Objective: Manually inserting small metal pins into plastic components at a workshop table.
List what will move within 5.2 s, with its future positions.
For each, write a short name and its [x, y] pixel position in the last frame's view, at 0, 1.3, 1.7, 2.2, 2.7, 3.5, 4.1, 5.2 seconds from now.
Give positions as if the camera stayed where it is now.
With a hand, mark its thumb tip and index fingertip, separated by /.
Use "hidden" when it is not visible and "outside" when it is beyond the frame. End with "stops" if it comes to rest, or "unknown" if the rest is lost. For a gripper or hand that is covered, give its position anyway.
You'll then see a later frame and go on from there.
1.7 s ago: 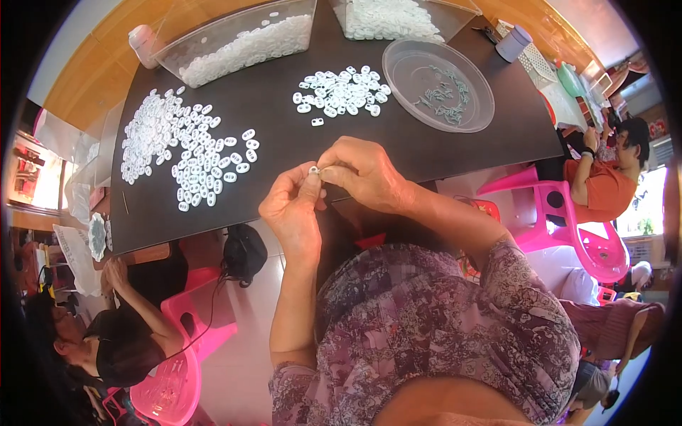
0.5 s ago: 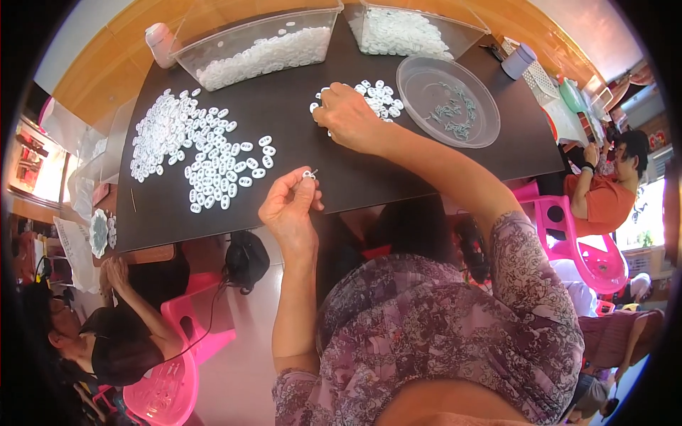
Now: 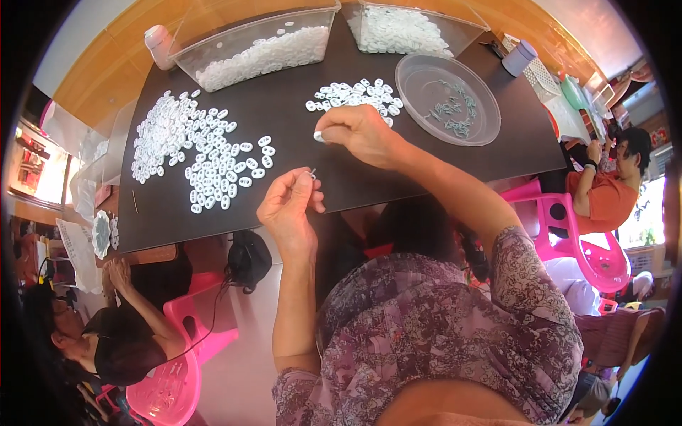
white oval plastic component: [309, 174] [329, 182] [328, 182] [327, 183] [329, 184] [331, 181] [336, 184] [335, 186]
small metal pin: [313, 170] [331, 180] hidden hidden hidden hidden hidden hidden
white oval plastic component: [319, 136] [328, 171] [328, 176] [326, 178] [328, 179] [331, 177] [335, 179] [335, 181]
left hand: [307, 173]/[308, 169] [324, 179]/[324, 180] [325, 179]/[322, 173] [326, 181]/[321, 170] [327, 181]/[323, 171] [325, 177]/[324, 169] [329, 182]/[327, 169] [327, 186]/[324, 173]
right hand: [326, 135]/[323, 131] [337, 168]/[330, 166] [336, 172]/[331, 171] [337, 173]/[330, 174] [337, 174]/[331, 177] [339, 187]/[331, 171] [345, 189]/[340, 171] [341, 193]/[340, 171]

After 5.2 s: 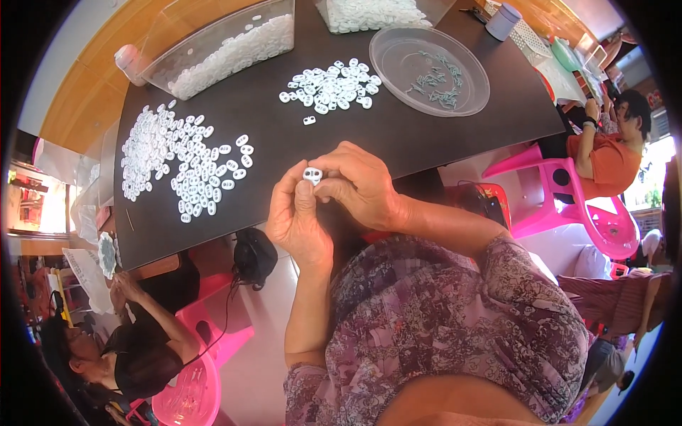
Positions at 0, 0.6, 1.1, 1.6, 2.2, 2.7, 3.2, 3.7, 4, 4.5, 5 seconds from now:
white oval plastic component: [313, 179] [317, 185] [325, 167] [383, 35] hidden hidden hidden hidden hidden hidden hidden
white oval plastic component: [312, 174] [317, 180] [326, 163] [384, 32] hidden hidden hidden hidden hidden hidden hidden
white oval plastic component: [309, 119] [309, 119] [309, 119] [307, 123] [306, 128] [325, 149] [331, 156] [332, 156] [337, 154] [334, 155] [326, 167]
small metal pin: hidden hidden hidden hidden hidden hidden hidden hidden hidden [352, 137] [334, 163]
left hand: [304, 180]/[301, 166] [312, 188]/[309, 173] [314, 168]/[310, 152] [307, 129]/[307, 125] [304, 131]/[300, 130] [323, 149]/[320, 147] [328, 158]/[324, 153] [329, 157]/[324, 153] [335, 156]/[330, 146] [335, 153]/[332, 148] [326, 169]/[319, 155]
right hand: [321, 185]/[316, 163] [323, 186]/[321, 172] [335, 167]/[331, 155] [390, 35]/[387, 26] [393, 17]/[390, 14] [409, 88]/[403, 85] [399, 86]/[396, 87] [404, 83]/[405, 83] [412, 84]/[415, 82] [363, 138]/[358, 134] [341, 162]/[337, 155]

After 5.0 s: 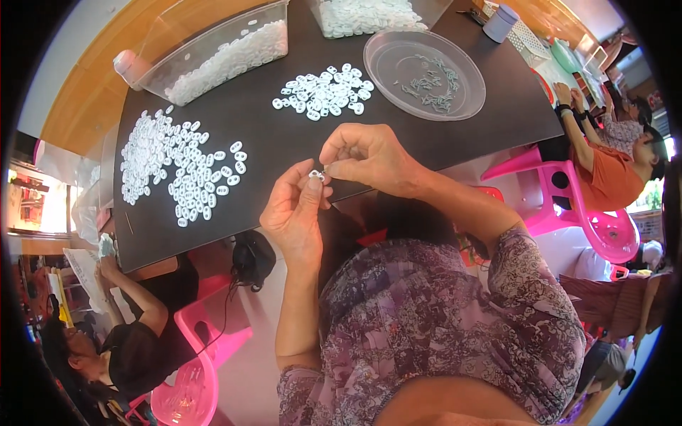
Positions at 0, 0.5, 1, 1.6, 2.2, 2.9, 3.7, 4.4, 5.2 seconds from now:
white oval plastic component: [315, 175] [311, 178] [311, 180] [309, 183] [306, 185] [308, 188] [302, 187] [302, 189] [287, 173]
small metal pin: [324, 170] [321, 175] [320, 178] [320, 182] [315, 186] [315, 187] [310, 188] [309, 188] [296, 168]
right hand: [331, 169]/[327, 162] [328, 174]/[327, 167] [328, 177]/[325, 168] [328, 180]/[325, 172] [324, 179]/[321, 175] [324, 181]/[322, 179] [317, 183]/[317, 183] [316, 185]/[318, 185] [280, 105]/[280, 102]

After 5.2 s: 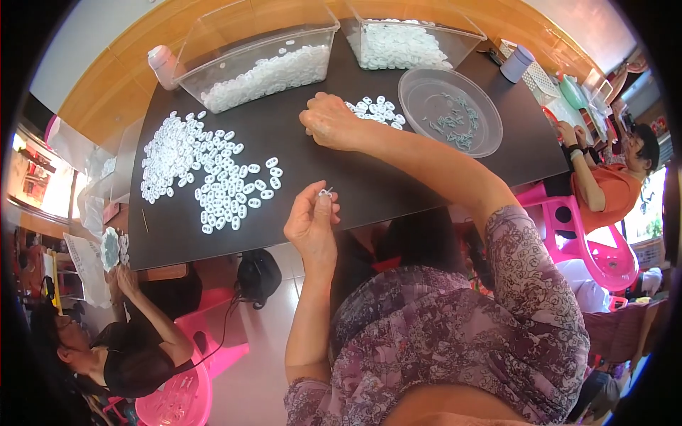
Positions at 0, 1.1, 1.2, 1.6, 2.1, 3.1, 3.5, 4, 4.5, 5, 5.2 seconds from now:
white oval plastic component: [324, 193] [332, 194] [331, 194] [330, 197] [335, 197] [340, 200] [343, 202] [346, 204] [352, 202] stops
white oval plastic component: hidden [340, 183] [339, 185] [334, 190] [336, 193] [340, 196] [344, 196] [345, 199] [351, 197] stops
left hand: [325, 194]/[322, 183] [332, 194]/[329, 183] [331, 195]/[328, 184] [332, 196]/[328, 185] [336, 196]/[332, 185] [336, 201]/[333, 189] [337, 202]/[338, 189] [338, 204]/[337, 189] [345, 204]/[344, 191] stops
right hand: [314, 128]/[314, 125] [345, 180]/[338, 178] [344, 181]/[337, 181] [340, 186]/[336, 185] [347, 196]/[343, 192] [351, 204]/[344, 189] [354, 204]/[346, 188] [356, 209]/[349, 193] [363, 206]/[357, 192] stops

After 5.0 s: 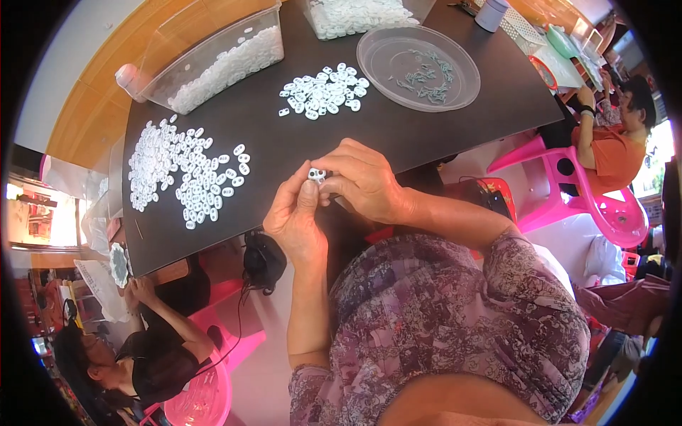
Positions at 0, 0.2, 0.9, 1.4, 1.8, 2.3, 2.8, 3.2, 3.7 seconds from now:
white oval plastic component: [318, 178] [318, 178] [319, 178] [319, 182] [329, 147] [290, 4] hidden hidden hidden
white oval plastic component: [317, 174] [318, 174] [318, 174] [318, 179] [330, 142] [290, 1] hidden hidden hidden
left hand: [314, 181]/[308, 166] [312, 180]/[310, 168] [309, 182]/[312, 171] [306, 186]/[315, 182] [282, 139]/[282, 129] [287, 119]/[283, 119] [291, 126]/[283, 124] [295, 135]/[288, 126] [332, 158]/[327, 136]
right hand: [329, 181]/[320, 163] [329, 182]/[320, 164] [327, 184]/[324, 164] [324, 186]/[322, 171] [337, 148]/[335, 136] [289, 1]/outside outside [349, 31]/[346, 27] [342, 151]/[343, 158]

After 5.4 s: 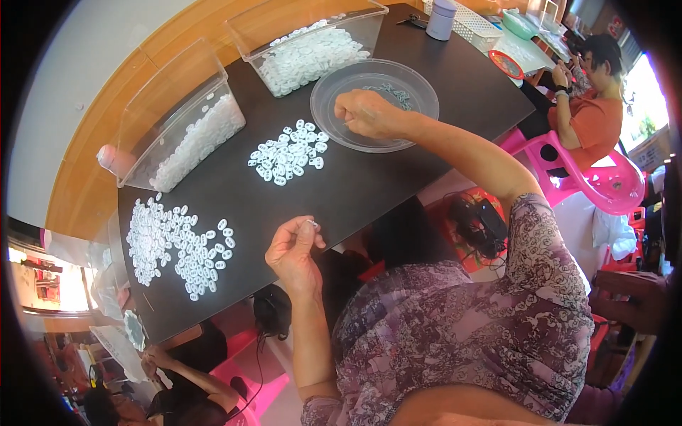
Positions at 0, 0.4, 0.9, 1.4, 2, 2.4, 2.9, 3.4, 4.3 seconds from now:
white oval plastic component: [312, 223] [312, 223] hidden hidden [311, 224] [299, 214] [294, 225] [300, 231] [301, 240]
right hand: [352, 121]/[344, 114] [354, 117]/[350, 110] [353, 108]/[351, 109] [350, 115]/[351, 113] [353, 110]/[351, 106] [318, 218]/[323, 215] [310, 227]/[312, 224] [316, 225]/[316, 223] [315, 234]/[315, 233]

